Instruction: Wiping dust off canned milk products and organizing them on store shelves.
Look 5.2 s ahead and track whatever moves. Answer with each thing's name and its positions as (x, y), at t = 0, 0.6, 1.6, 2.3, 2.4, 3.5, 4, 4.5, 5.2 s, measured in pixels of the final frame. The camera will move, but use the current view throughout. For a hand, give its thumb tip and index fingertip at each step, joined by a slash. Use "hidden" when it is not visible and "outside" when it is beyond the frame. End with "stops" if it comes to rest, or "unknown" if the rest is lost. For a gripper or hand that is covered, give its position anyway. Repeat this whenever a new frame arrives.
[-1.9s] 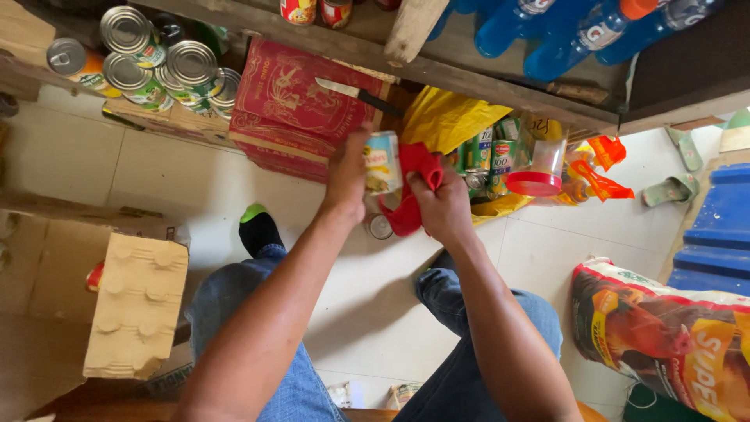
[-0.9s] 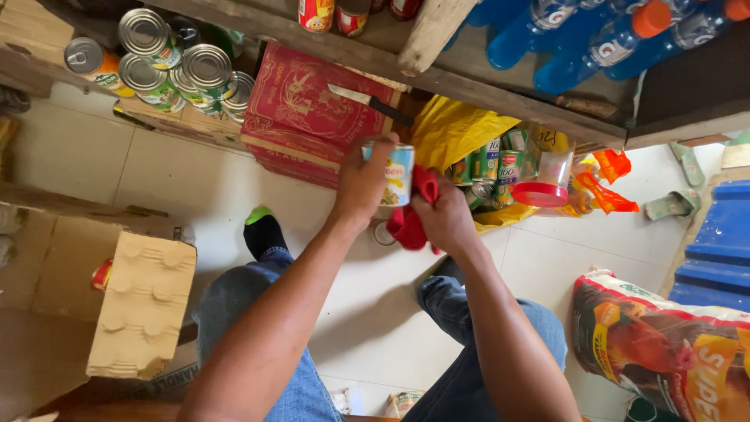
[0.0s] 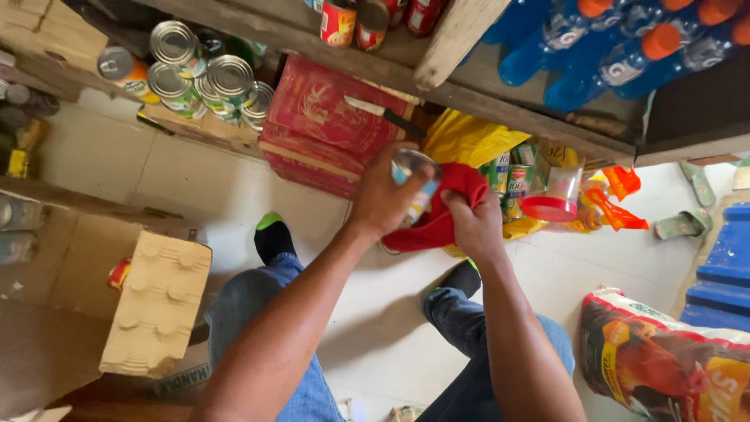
blue and white Doreen milk can: (416, 185) (415, 200) (406, 197) (395, 186) (396, 186) (399, 183) (393, 188) (390, 191) (399, 196)
red cloth: (443, 207) (451, 195) (434, 209) (424, 228) (426, 235) (425, 209) (417, 210) (418, 211) (430, 200)
left hand: (436, 173)/(422, 155) (421, 163)/(424, 164) (422, 161)/(415, 168) (401, 152)/(397, 166) (405, 152)/(400, 165) (393, 151)/(398, 163) (409, 162)/(399, 165) (405, 164)/(400, 168) (407, 168)/(403, 170)
right hand: (446, 197)/(440, 194) (444, 189)/(437, 186) (432, 195)/(434, 193) (412, 227)/(415, 218) (415, 223)/(417, 216) (419, 199)/(432, 179) (411, 199)/(425, 180) (407, 202)/(419, 184) (426, 188)/(431, 179)

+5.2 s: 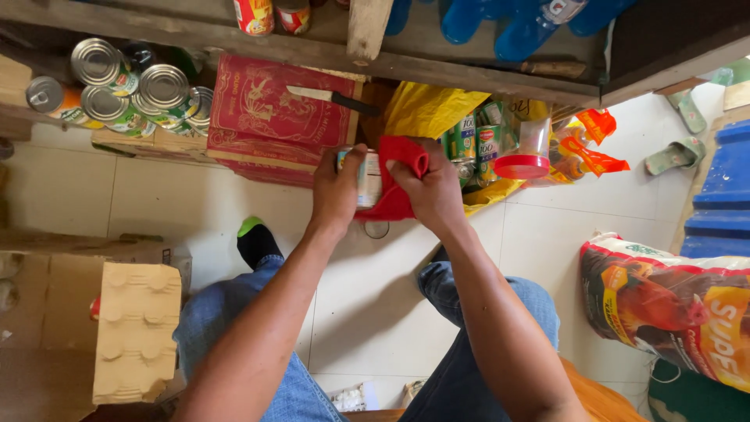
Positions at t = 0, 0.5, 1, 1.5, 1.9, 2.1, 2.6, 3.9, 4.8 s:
blue and white Doreen milk can: (364, 178) (363, 175) (359, 173) (368, 178) (357, 170) (364, 171) (364, 178) (343, 157) (362, 180)
red cloth: (396, 177) (392, 185) (393, 187) (404, 183) (387, 198) (399, 186) (397, 186) (387, 193) (392, 180)
left hand: (366, 147)/(365, 149) (346, 144)/(357, 149) (338, 140)/(351, 146) (364, 138)/(364, 152) (360, 136)/(352, 148) (355, 133)/(359, 141) (371, 141)/(362, 153) (319, 122)/(341, 139) (344, 145)/(360, 165)
right hand: (389, 165)/(394, 154) (384, 171)/(393, 152) (386, 174)/(391, 162) (393, 169)/(398, 158) (380, 186)/(386, 170) (388, 179)/(396, 166) (387, 178)/(394, 163) (371, 188)/(379, 168) (382, 176)/(388, 158)

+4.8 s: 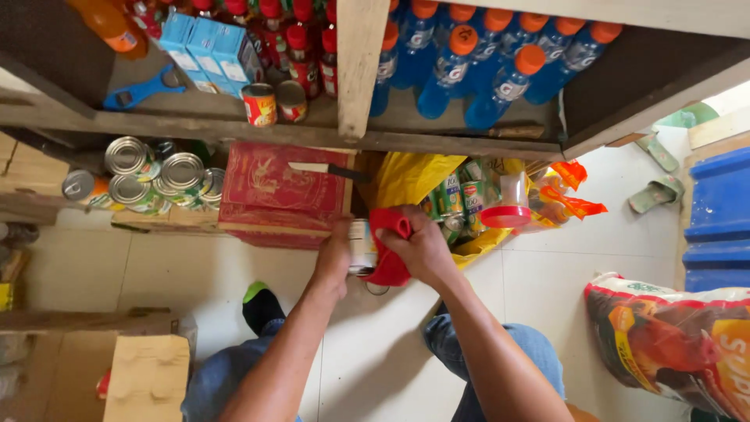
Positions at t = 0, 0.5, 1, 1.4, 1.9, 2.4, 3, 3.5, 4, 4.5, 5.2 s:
left hand: (345, 217)/(360, 233) (358, 216)/(357, 227) (349, 210)/(356, 226) (344, 206)/(362, 221) (358, 211)/(366, 224) (353, 208)/(363, 221) (344, 206)/(368, 222) (361, 210)/(369, 222) (350, 207)/(359, 210) (344, 203)/(360, 208) (349, 200)/(368, 208)

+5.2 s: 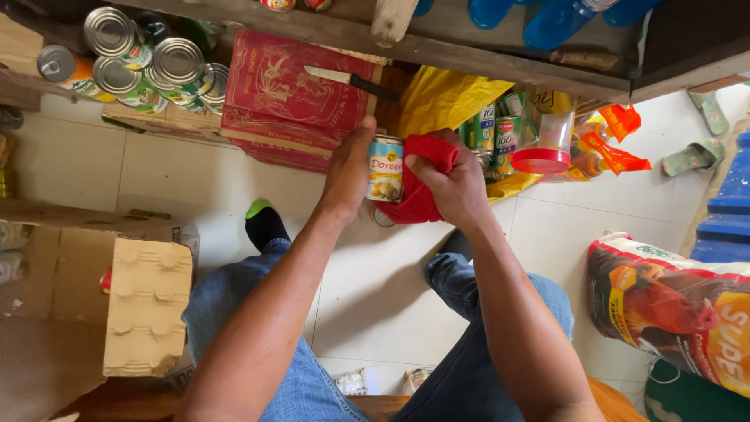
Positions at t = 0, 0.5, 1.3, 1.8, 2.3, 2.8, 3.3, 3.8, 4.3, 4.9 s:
blue and white Doreen milk can: (384, 169) (386, 170) (370, 157) (375, 161) (392, 171) (387, 176) (373, 161) (376, 163) (381, 165) (383, 171)
red cloth: (421, 179) (426, 177) (408, 202) (416, 191) (434, 176) (427, 180) (410, 201) (412, 197) (415, 187) (420, 178)
left hand: (374, 116)/(393, 130) (373, 119)/(392, 133) (350, 112)/(369, 123) (352, 110)/(376, 132) (381, 119)/(397, 139) (381, 128)/(391, 141) (359, 122)/(371, 128) (359, 126)/(367, 123) (368, 127)/(378, 126) (379, 123)/(387, 141)
right hand: (405, 164)/(410, 154) (408, 163)/(413, 150) (389, 194)/(393, 178) (396, 184)/(401, 167) (418, 157)/(424, 148) (412, 164)/(419, 151) (394, 185)/(398, 167) (396, 179)/(399, 165) (399, 170)/(405, 158) (405, 160)/(413, 151)

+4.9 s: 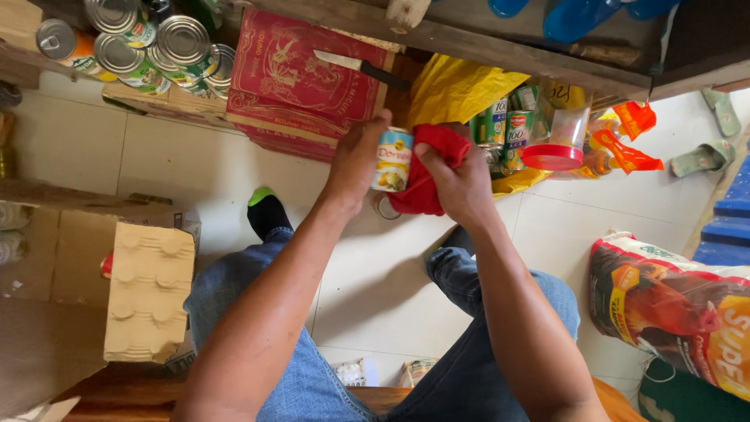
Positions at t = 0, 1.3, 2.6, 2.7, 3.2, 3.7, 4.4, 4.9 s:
blue and white Doreen milk can: (391, 161) (373, 146) (382, 155) (392, 162) (387, 164) (385, 167) (384, 152) (374, 144)
red cloth: (429, 169) (414, 180) (414, 178) (429, 164) (421, 168) (427, 165) (419, 167) (411, 166)
left hand: (390, 110)/(397, 130) (390, 115)/(371, 125) (388, 113)/(386, 131) (398, 115)/(397, 134) (380, 107)/(387, 119) (370, 120)/(388, 140) (374, 111)/(383, 128) (357, 112)/(364, 112)
right hand: (415, 150)/(423, 140) (398, 162)/(406, 150) (401, 155)/(411, 142) (411, 143)/(423, 132) (406, 149)/(422, 135) (411, 148)/(422, 131) (408, 155)/(418, 138) (402, 155)/(413, 139)

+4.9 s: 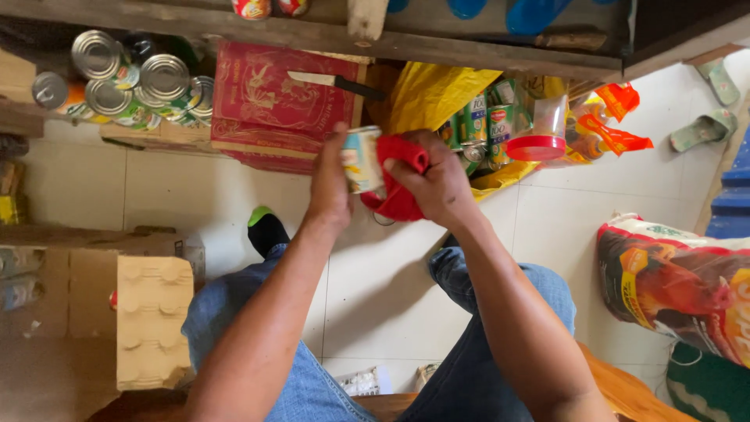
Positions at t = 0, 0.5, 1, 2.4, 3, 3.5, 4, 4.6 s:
blue and white Doreen milk can: (362, 159) (369, 165) (398, 166) (403, 178) (384, 166) (398, 171) (389, 162) (375, 152)
red cloth: (397, 178) (406, 176) (430, 165) (441, 163) (421, 162) (420, 196) (412, 190) (432, 183)
left hand: (342, 131)/(350, 130) (391, 145)/(369, 132) (429, 199)/(399, 131) (421, 201)/(402, 134) (411, 183)/(377, 137) (413, 191)/(397, 141) (392, 159)/(389, 131) (396, 180)/(366, 128)
right hand: (387, 169)/(397, 152) (399, 153)/(399, 154) (431, 127)/(427, 153) (478, 103)/(458, 137) (446, 111)/(432, 143) (433, 117)/(429, 148) (436, 128)/(421, 147) (438, 127)/(432, 140)

